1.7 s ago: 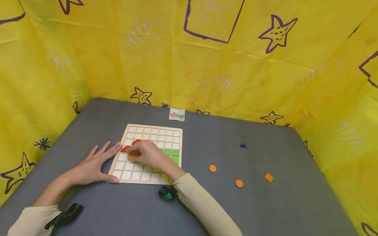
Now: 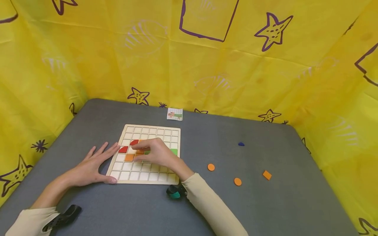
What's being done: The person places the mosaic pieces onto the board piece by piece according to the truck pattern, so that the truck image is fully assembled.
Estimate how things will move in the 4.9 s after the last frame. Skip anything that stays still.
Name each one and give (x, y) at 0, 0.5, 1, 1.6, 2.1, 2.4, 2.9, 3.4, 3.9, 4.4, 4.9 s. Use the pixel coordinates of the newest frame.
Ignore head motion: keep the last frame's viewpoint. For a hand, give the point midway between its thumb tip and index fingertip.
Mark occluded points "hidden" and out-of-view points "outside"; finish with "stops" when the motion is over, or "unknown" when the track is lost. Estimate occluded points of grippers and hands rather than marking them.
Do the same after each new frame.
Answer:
right hand: (129, 155) (142, 154) (157, 154) (182, 149) (200, 151) (209, 152) (230, 156) (250, 162) (263, 170) (265, 173) (264, 173)

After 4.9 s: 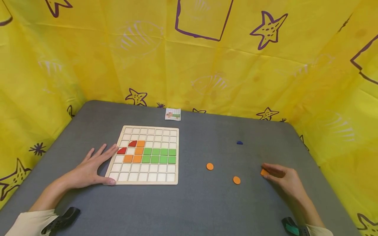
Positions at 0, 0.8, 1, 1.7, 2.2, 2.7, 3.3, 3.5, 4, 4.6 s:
orange square tile: (265, 173) (256, 168) (252, 166) (238, 162) (230, 159) (219, 156) (206, 155) (201, 154) (185, 155) (171, 155)
right hand: (263, 171) (254, 168) (249, 166) (236, 163) (227, 160) (217, 157) (203, 156) (198, 156) (181, 156) (165, 157)

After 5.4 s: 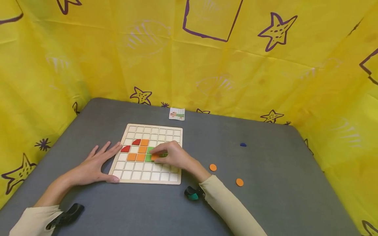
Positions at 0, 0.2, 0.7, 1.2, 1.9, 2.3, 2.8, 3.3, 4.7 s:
orange square tile: (155, 157) (150, 156) (134, 155) (124, 155) stops
right hand: (148, 159) (142, 158) (127, 156) (115, 156) (113, 157) (114, 157) (127, 152) (145, 149) (191, 141)

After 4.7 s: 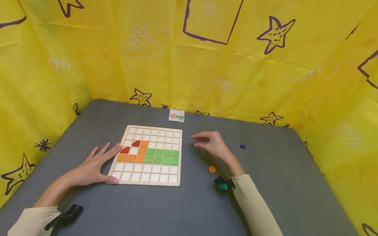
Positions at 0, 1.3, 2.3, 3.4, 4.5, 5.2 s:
blue semicircle tile: (242, 146) hidden (241, 146) (226, 141) (195, 140) (178, 144)
right hand: (191, 142) (237, 144) (240, 145) (224, 141) (193, 140) (174, 145)

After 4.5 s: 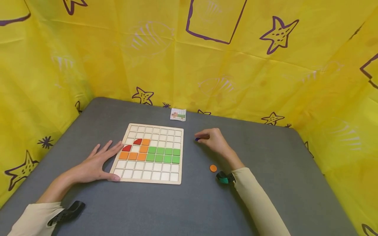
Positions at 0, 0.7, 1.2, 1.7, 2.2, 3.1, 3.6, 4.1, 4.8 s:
blue semicircle tile: (197, 139) (180, 143) (163, 146) (147, 147) (135, 147) stops
right hand: (194, 139) (176, 144) (160, 146) (143, 148) (130, 148) (133, 148) (148, 146) (167, 150) (192, 155)

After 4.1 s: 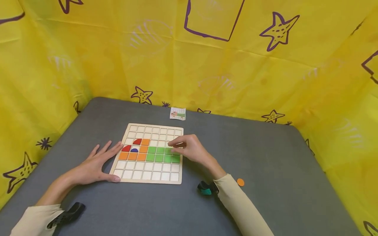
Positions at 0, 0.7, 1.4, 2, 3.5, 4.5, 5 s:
orange round tile: (213, 168) (213, 168) (213, 168) (214, 167) (187, 161) (154, 162) (138, 163)
right hand: (167, 150) (192, 155) (208, 164) (210, 168) (182, 163) (148, 163) (131, 164)

